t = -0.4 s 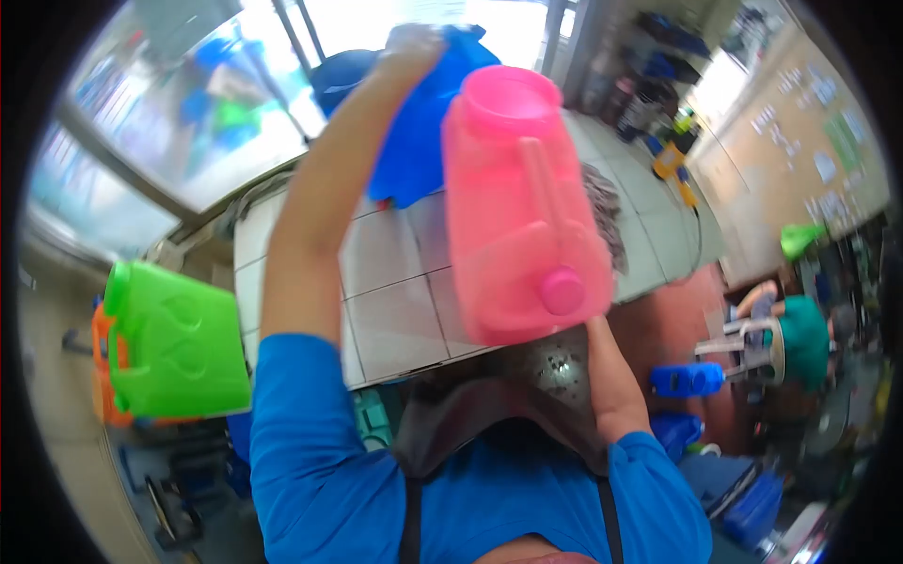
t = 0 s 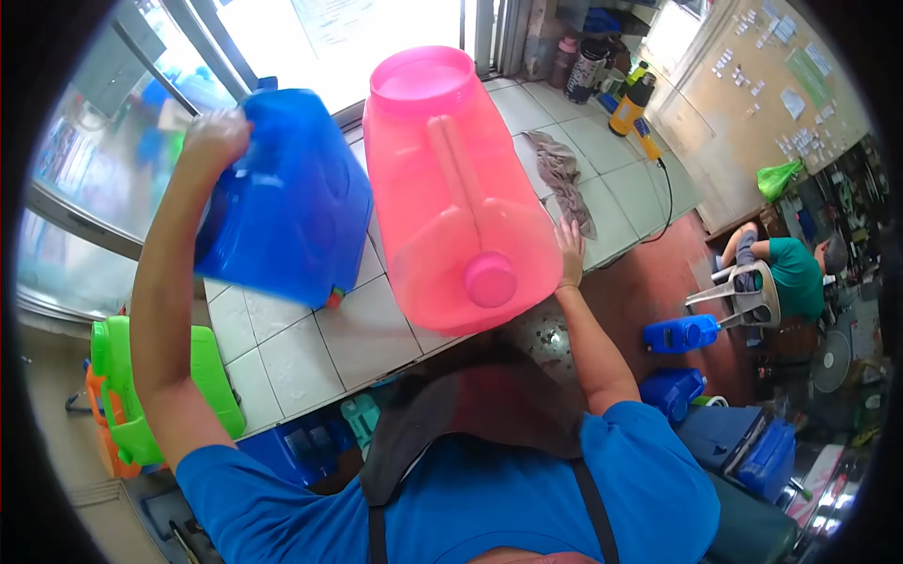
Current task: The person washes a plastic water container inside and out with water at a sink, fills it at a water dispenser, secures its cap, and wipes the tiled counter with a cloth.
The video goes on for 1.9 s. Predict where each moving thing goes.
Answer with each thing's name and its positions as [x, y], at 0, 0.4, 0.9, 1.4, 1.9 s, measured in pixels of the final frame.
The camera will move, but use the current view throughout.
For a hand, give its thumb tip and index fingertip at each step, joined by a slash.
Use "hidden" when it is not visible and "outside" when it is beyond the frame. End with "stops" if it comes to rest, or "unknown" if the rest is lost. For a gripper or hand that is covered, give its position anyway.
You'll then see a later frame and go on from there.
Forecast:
blue plastic water container: [286, 200] [268, 220] stops
grey cloth: [562, 179] [562, 179] [526, 111] [534, 93] [534, 93]
round pink cap: hidden [519, 233] [519, 233] [523, 234] [584, 121]
left hand: [247, 122]/[229, 128] [246, 148]/[231, 131] [554, 277]/[401, 199] [416, 266]/[396, 254] [496, 229]/[465, 231]
right hand: [536, 242]/[552, 227] [545, 203]/[563, 179] [522, 138]/[513, 124] [542, 259]/[511, 219] [522, 141]/[513, 129]

